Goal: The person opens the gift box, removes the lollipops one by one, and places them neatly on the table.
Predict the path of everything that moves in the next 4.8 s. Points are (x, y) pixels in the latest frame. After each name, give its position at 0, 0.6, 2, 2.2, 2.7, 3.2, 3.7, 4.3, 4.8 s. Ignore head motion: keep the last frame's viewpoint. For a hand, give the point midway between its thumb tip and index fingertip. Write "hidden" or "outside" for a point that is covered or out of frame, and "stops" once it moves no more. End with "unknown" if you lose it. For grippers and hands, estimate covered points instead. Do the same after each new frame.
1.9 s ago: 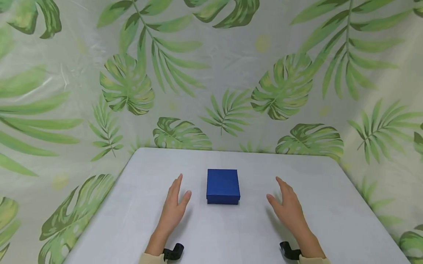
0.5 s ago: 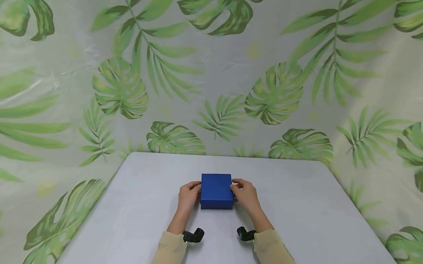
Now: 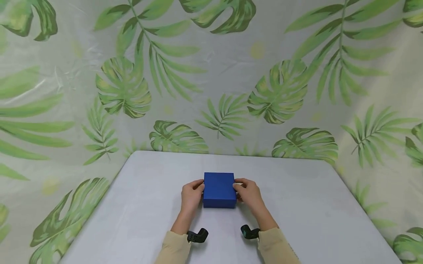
blue gift box lid: (219, 187) (219, 187) (219, 184) (219, 182) (217, 178) (207, 175) (191, 169) (177, 171) (166, 177)
left hand: (207, 181) (207, 181) (206, 179) (206, 178) (204, 173) (194, 171) (178, 164) (164, 169) (153, 179)
right hand: (236, 181) (236, 181) (236, 177) (236, 176) (236, 172) (226, 170) (209, 168) (190, 175) (179, 185)

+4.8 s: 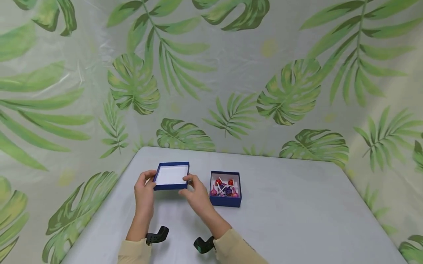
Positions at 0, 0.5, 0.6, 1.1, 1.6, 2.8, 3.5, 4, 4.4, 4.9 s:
blue gift box lid: (172, 175) (169, 185) stops
left hand: (159, 177) (158, 180) (158, 180) (156, 179) (156, 179) (205, 181) (214, 184) stops
right hand: (185, 184) (182, 193) (181, 194) (181, 194) (182, 190) (219, 178) (221, 186) (221, 187) (222, 186) (226, 186)

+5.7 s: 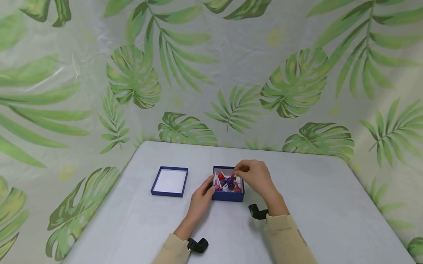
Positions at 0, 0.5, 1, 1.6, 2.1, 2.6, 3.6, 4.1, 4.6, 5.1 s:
purple lollipop: (231, 180) (239, 172) (246, 168) (249, 174) (249, 178) (248, 180) (249, 182) (249, 182) (249, 182) hidden
right hand: (237, 170) (249, 164) (259, 163) (261, 168) (261, 172) (262, 178) (261, 182) (261, 171) (251, 169) (238, 171)

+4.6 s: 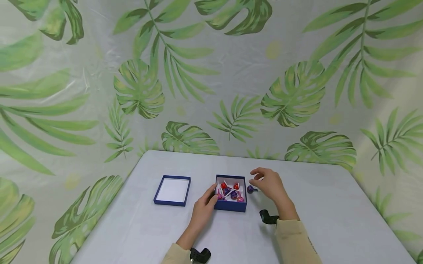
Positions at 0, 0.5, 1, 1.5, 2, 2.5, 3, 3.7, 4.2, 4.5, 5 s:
purple lollipop: (227, 191) (227, 191) (227, 191) (227, 191) (227, 191) (226, 192) (226, 193) (225, 196) (225, 194) (230, 190) (242, 182)
right hand: (252, 176) (240, 179) (233, 186) (232, 191) (233, 191) (232, 192) (230, 193) (229, 191) (233, 186) (239, 182) (251, 175)

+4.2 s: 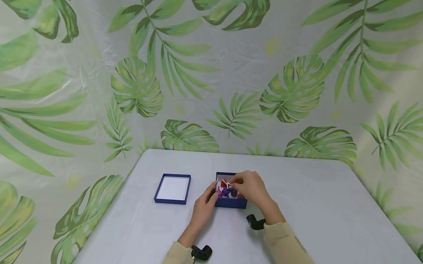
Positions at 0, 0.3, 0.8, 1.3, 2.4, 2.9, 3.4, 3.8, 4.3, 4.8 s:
purple lollipop: (225, 191) (230, 187) (242, 179) (252, 179) (251, 190) (250, 191) stops
right hand: (233, 183) (239, 179) (251, 172) (262, 172) (262, 183) (264, 189) (263, 192) stops

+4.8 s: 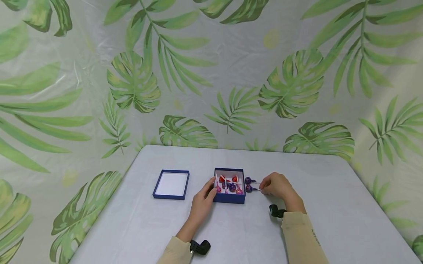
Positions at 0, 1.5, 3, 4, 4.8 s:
right hand: (263, 190) (245, 172) (226, 182) (230, 185) (232, 187)

